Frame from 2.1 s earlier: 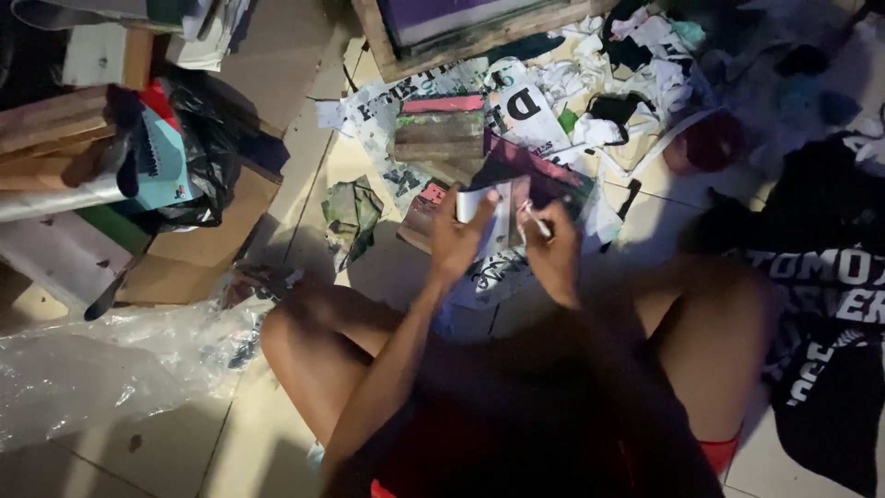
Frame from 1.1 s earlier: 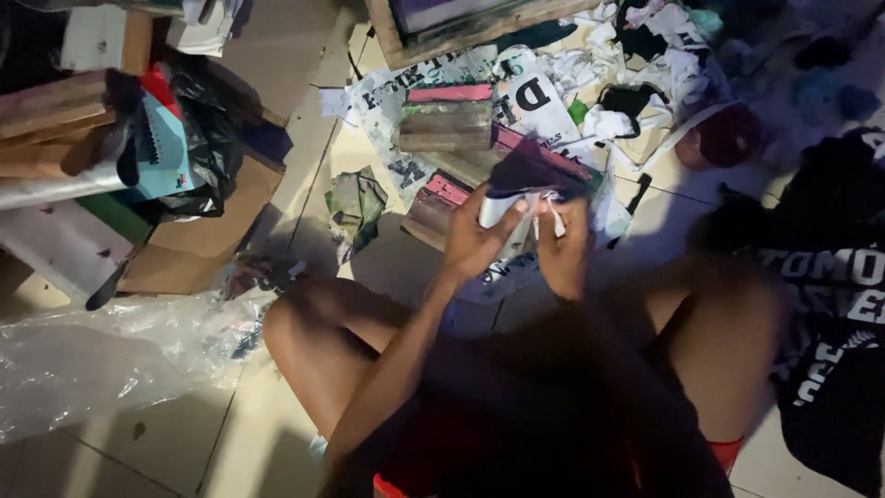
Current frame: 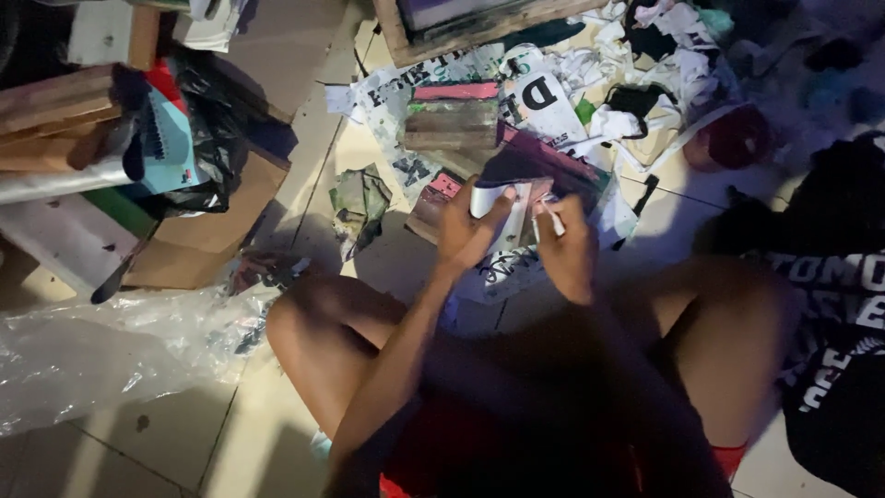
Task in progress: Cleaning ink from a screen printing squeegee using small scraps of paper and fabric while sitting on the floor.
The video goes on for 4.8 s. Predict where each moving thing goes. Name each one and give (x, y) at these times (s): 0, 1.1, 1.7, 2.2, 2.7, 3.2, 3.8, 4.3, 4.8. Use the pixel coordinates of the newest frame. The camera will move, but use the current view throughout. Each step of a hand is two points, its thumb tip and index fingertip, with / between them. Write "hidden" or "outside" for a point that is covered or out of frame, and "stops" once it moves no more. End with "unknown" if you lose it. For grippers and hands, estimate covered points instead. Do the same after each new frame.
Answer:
small metal-handled squeegee with pink blade: (509, 208) (485, 194) (499, 207) (505, 215) (518, 219) (510, 213) (497, 198) (497, 204) (506, 236)
small white scrap stained with pink ink: (549, 217) (553, 220) (534, 225) (543, 231) (559, 211) (579, 204) (587, 193) (560, 212) (530, 223)
left hand: (518, 192)/(504, 193) (478, 171)/(471, 180) (498, 184)/(495, 183) (508, 194)/(503, 186) (522, 210)/(511, 195) (512, 198)/(504, 182) (479, 176)/(472, 210) (510, 198)/(522, 224) (502, 242)/(540, 264)
right hand: (536, 209)/(545, 216) (542, 211)/(547, 216) (522, 221)/(526, 229) (536, 215)/(534, 221) (572, 195)/(570, 202) (587, 194)/(591, 196) (589, 185)/(593, 181) (556, 211)/(563, 204) (531, 223)/(526, 223)

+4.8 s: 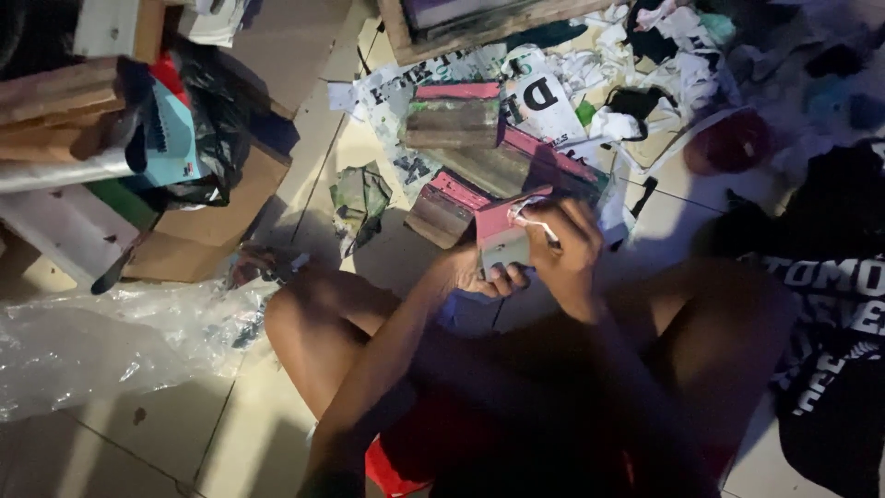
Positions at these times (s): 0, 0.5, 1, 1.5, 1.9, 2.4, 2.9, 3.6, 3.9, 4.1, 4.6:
small white scrap stained with pink ink: (530, 217) (570, 209) (530, 222) (491, 239) (521, 229) (521, 237) (552, 214) (537, 230) (548, 214) (515, 240) (546, 208)
left hand: (502, 238)/(540, 261) (487, 209)/(527, 245) (490, 217)/(520, 253) (497, 224)/(525, 255) (490, 235)/(518, 261) (499, 221)/(532, 227) (493, 235)/(509, 254) (512, 234)/(528, 249) (511, 235)/(526, 249) (499, 215)/(526, 237) (499, 220)/(528, 244)
right hand: (531, 217)/(526, 218) (577, 203)/(577, 209) (517, 219)/(518, 210) (483, 241)/(478, 232) (511, 222)/(514, 224) (510, 235)/(511, 235) (540, 213)/(543, 216) (523, 218)/(530, 229) (544, 206)/(544, 221) (504, 236)/(507, 242) (543, 203)/(544, 213)

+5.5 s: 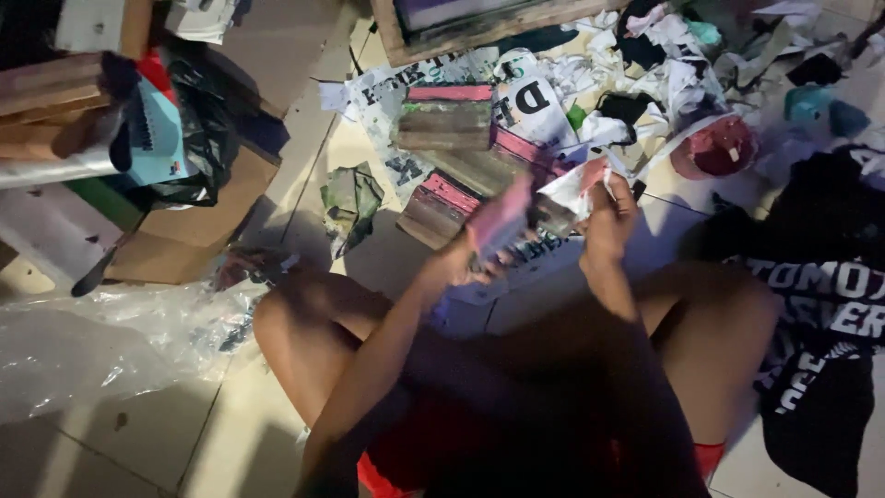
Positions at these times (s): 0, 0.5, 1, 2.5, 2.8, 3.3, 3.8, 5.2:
small metal-handled squeegee with pink blade: (499, 223) (465, 185) (464, 182) (460, 207) (469, 207) (471, 200) (475, 195) (470, 202)
small white scrap stained with pink ink: (582, 184) (562, 183) (672, 96) (654, 99) (654, 99) (654, 99) hidden hidden
tangle of white fabric strips: hidden hidden hidden (740, 38) (740, 38) (740, 38) (740, 38) outside
left hand: (482, 220)/(514, 242) (430, 189)/(483, 187) (449, 194)/(473, 202) (446, 216)/(484, 219) (435, 219)/(487, 219) (466, 191)/(482, 218) (474, 196)/(487, 213) (457, 200)/(482, 209)
right hand: (593, 182)/(592, 173) (568, 192)/(570, 175) (655, 104)/(676, 90) (584, 150)/(582, 150) (588, 148)/(583, 160) (584, 163)/(580, 158) (644, 87)/(650, 97) (645, 31)/outside

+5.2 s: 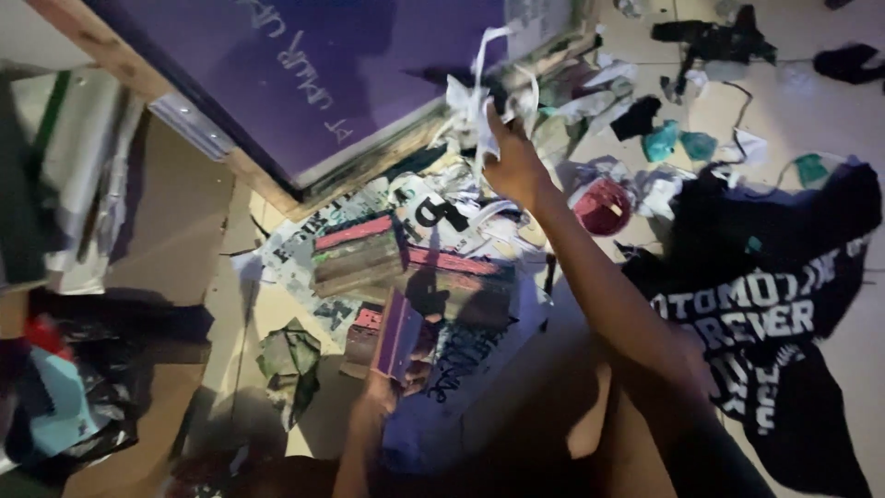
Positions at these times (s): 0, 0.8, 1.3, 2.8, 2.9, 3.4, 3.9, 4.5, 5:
small metal-handled squeegee with pink blade: (398, 336) (404, 330) (405, 332) (399, 326) (396, 318) (397, 328) (391, 327) stops
crumpled white-grey fabric scrap: (514, 104) (694, 140) (679, 126) (527, 199) (527, 210) (473, 298) (464, 303) (464, 311) (466, 319)
tangle of white fabric strips: (474, 104) (485, 131) stops
left hand: (383, 343)/(413, 336) (379, 343)/(411, 347) (372, 337)/(406, 340) (380, 322)/(417, 323) (381, 321)/(419, 322) (375, 324)/(422, 324) (383, 319)/(421, 313) (395, 330)/(427, 321) (397, 334)/(432, 324)
right hand: (488, 157)/(488, 106) (724, 145)/(727, 136) (701, 132)/(687, 117) (536, 171)/(538, 170) (534, 194)/(535, 190) (486, 293)/(494, 281) (479, 297)/(486, 276) (469, 306)/(481, 278) (467, 312)/(462, 295)

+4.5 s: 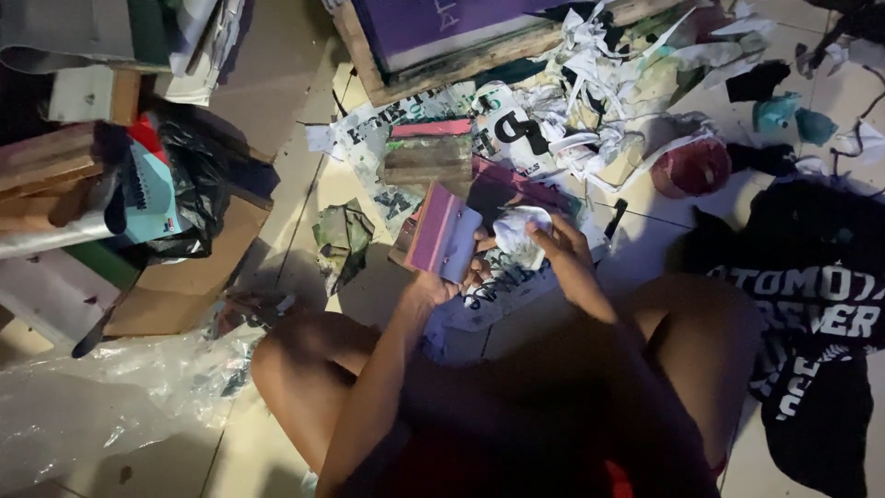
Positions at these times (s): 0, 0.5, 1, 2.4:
right hand: (532, 225)/(545, 206) (525, 233)/(522, 218) (541, 220)/(550, 218) (516, 243)/(533, 209)

